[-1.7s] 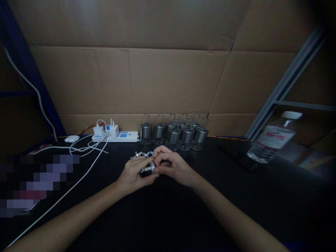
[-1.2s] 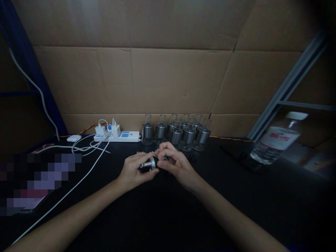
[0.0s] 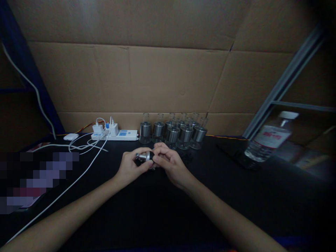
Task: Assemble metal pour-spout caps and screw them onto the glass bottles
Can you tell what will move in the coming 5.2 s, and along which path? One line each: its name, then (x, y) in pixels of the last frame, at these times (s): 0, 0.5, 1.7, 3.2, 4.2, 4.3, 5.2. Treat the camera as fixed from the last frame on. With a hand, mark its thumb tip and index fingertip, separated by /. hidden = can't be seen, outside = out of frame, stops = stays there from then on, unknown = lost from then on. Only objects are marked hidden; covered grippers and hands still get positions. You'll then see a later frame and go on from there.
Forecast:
metal pour spout: (145, 157) (145, 161) (148, 160) (152, 169) (147, 166) (148, 166) (149, 163)
black rubber stopper: (152, 156) hidden hidden (158, 164) hidden hidden (153, 160)
left hand: (151, 160)/(152, 152) (149, 167)/(153, 157) (151, 163)/(148, 156) (157, 174)/(157, 161) (154, 173)/(154, 158) (153, 172)/(154, 158) (154, 168)/(155, 159)
right hand: (153, 158)/(154, 159) (150, 165)/(152, 162) (152, 159)/(157, 162) (165, 160)/(156, 161) (155, 170)/(155, 171) (155, 169)/(155, 170) (158, 162)/(158, 167)

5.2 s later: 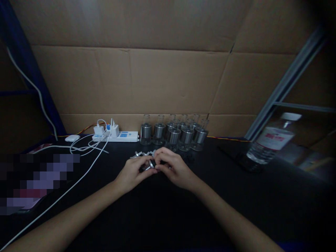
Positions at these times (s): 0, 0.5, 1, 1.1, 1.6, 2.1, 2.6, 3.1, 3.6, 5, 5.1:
metal pour spout: (150, 165) (150, 162) (151, 162) (151, 163) (150, 162) (150, 162) (150, 162) (150, 162) (150, 162) (146, 159) (146, 159)
left hand: (155, 171)/(156, 161) (155, 166)/(155, 157) (156, 168)/(155, 158) (155, 168)/(154, 159) (155, 166)/(154, 161) (156, 165)/(155, 160) (156, 166)/(154, 161) (155, 166)/(154, 162) (154, 165)/(153, 161) (147, 161)/(148, 158) (147, 161)/(148, 157)
right hand: (159, 164)/(159, 169) (161, 162)/(163, 167) (160, 163)/(163, 165) (159, 164)/(161, 166) (157, 166)/(159, 168) (158, 166)/(161, 169) (158, 166)/(161, 168) (157, 167)/(159, 168) (157, 165)/(159, 167) (152, 164)/(153, 163) (153, 164)/(152, 164)

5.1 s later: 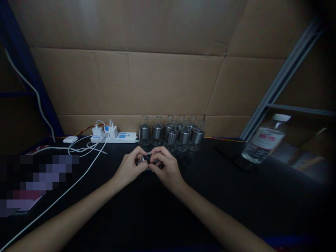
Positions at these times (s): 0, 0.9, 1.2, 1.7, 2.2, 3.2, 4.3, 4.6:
metal pour spout: (144, 160) (144, 161) (145, 161) (150, 161) (150, 161) (152, 160) (154, 159) (149, 156)
black rubber stopper: (149, 158) (148, 159) (151, 158) (155, 160) (155, 160) (157, 157) (159, 157) (161, 156)
left hand: (146, 162)/(147, 157) (147, 163)/(149, 158) (149, 163)/(151, 157) (148, 162)/(154, 154) (148, 162)/(155, 153) (151, 163)/(157, 153) (151, 164)/(159, 153) (149, 165)/(159, 156)
right hand: (151, 165)/(150, 164) (152, 166)/(149, 166) (153, 164)/(150, 162) (155, 163)/(158, 166) (157, 161)/(159, 164) (159, 163)/(157, 162) (159, 161)/(162, 161) (160, 159)/(162, 158)

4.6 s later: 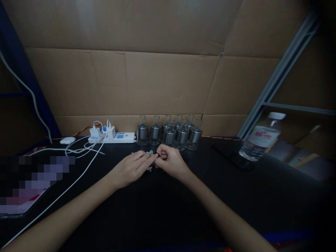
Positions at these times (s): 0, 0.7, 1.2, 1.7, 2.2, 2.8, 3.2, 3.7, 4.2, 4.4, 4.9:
metal pour spout: (146, 155) (135, 149) (141, 153) (141, 156) (136, 146) (132, 147) (129, 148) (125, 149) stops
black rubber stopper: (159, 155) (183, 135) hidden hidden hidden hidden hidden hidden hidden hidden hidden
metal pour spout with black stopper: hidden (147, 167) (147, 167) (147, 167) (147, 167) (147, 167) (145, 161) (144, 156) (147, 159) (148, 159) (144, 163)
left hand: (146, 165)/(156, 155) (135, 150)/(138, 142) (141, 156)/(145, 148) (142, 158)/(144, 153) (132, 152)/(137, 150) (134, 153)/(138, 152) (138, 154)/(141, 146) (146, 161)/(147, 154) (145, 160)/(145, 152) (147, 166)/(151, 155) (147, 165)/(148, 160)
right hand: (157, 158)/(159, 157) (185, 138)/(187, 137) (171, 153)/(173, 149) (170, 145)/(168, 147) (158, 158)/(154, 151) (146, 176)/(149, 167) (146, 169)/(148, 162) (145, 166)/(147, 161) (150, 162)/(147, 159) (152, 161)/(150, 161) (149, 165)/(147, 165)

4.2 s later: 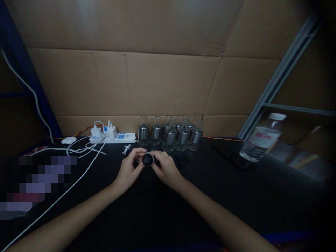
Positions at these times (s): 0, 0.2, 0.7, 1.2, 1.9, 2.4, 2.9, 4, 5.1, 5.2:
left hand: (146, 160)/(146, 152) (148, 166)/(152, 155) (148, 165)/(149, 161) (147, 166)/(150, 162) (145, 163)/(148, 159) (146, 164)/(149, 160) (147, 164)/(149, 157) (144, 168)/(149, 164) stops
right hand: (151, 162)/(148, 159) (153, 161)/(151, 161) (149, 165)/(148, 165) (155, 161)/(150, 160) (163, 154)/(158, 153) (166, 156)/(159, 156) (163, 152)/(158, 150) (152, 163)/(150, 168) (151, 164)/(150, 167) (151, 163)/(149, 164)

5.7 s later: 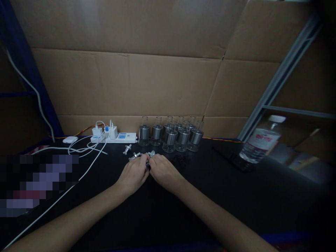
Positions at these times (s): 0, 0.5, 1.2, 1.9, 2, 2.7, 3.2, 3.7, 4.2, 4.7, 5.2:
left hand: (146, 168)/(150, 161) (149, 171)/(154, 156) (148, 167)/(151, 155) (146, 166)/(148, 162) (147, 166)/(148, 162) (146, 166)/(147, 163) (149, 166)/(148, 159) (153, 169)/(151, 157) (147, 166)/(150, 153) (149, 166)/(152, 157) (147, 163)/(150, 153)
right hand: (151, 166)/(149, 163) (151, 166)/(148, 162) (151, 165)/(147, 161) (158, 157)/(159, 157) (156, 160)/(156, 158) (156, 161)/(154, 160) (150, 164)/(147, 163) (154, 160)/(148, 157) (148, 168)/(147, 159) (153, 163)/(149, 162) (151, 164)/(148, 163)

